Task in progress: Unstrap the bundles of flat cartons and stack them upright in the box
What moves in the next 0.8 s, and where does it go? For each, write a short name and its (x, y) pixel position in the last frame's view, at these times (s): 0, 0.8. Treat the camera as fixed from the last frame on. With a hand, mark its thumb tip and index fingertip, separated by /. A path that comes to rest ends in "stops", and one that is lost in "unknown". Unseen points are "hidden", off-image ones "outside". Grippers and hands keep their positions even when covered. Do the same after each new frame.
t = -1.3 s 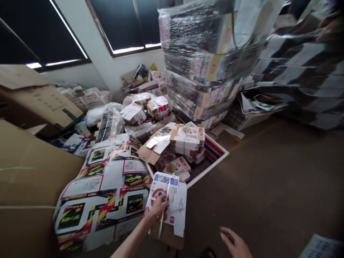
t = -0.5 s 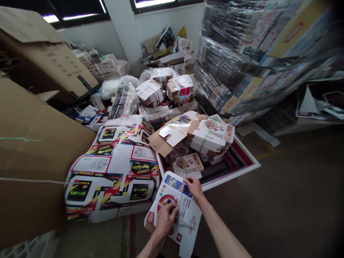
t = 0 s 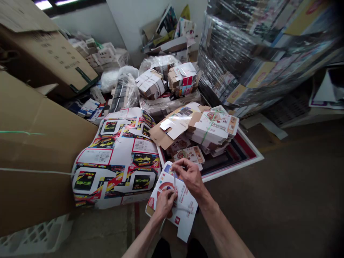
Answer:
white plastic strap: (175, 185) (182, 226)
left hand: (178, 198)/(177, 203) (171, 223)/(173, 210)
right hand: (178, 168)/(179, 171) (186, 221)/(195, 208)

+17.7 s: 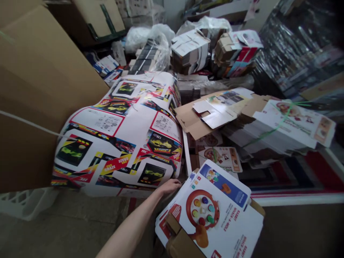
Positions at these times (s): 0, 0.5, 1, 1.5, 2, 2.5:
white plastic strap: hidden (167, 197) outside outside outside outside
left hand: (181, 186)/(182, 186) (168, 202)/(158, 204) outside outside outside outside/(169, 253)

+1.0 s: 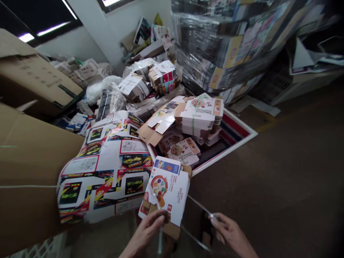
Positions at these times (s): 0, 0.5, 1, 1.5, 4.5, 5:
bundle of white whack-a-mole flat cartons: (166, 193) (166, 193) (166, 193) (166, 193) hidden (186, 197)
white plastic strap: (196, 204) (178, 217) (175, 215) (172, 220) hidden (197, 189)
left hand: (162, 214)/(167, 212) (180, 220)/(178, 206) (148, 215)/(153, 206) (134, 223)/(138, 217) unknown
right hand: (210, 219)/(208, 223) (176, 239)/(172, 232) (203, 223)/(191, 218) (202, 229)/(190, 224) unknown

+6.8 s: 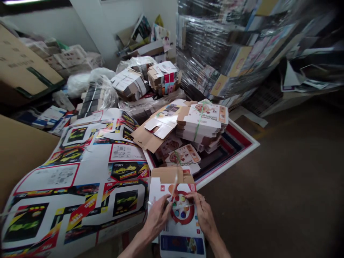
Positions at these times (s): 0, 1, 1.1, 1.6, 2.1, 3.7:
white plastic strap: (174, 200) (205, 193) (205, 190) (205, 200) (208, 195) (204, 204)
left hand: (170, 203)/(172, 198) (208, 203)/(206, 206) (206, 201)/(204, 205) (208, 193)/(206, 200) (206, 207)/(213, 211) (211, 223)/(211, 228)
right hand: (196, 196)/(187, 200) (219, 191)/(206, 193) (215, 188)/(207, 187) (206, 205)/(200, 210) (211, 196)/(204, 196) (206, 200)/(207, 207)

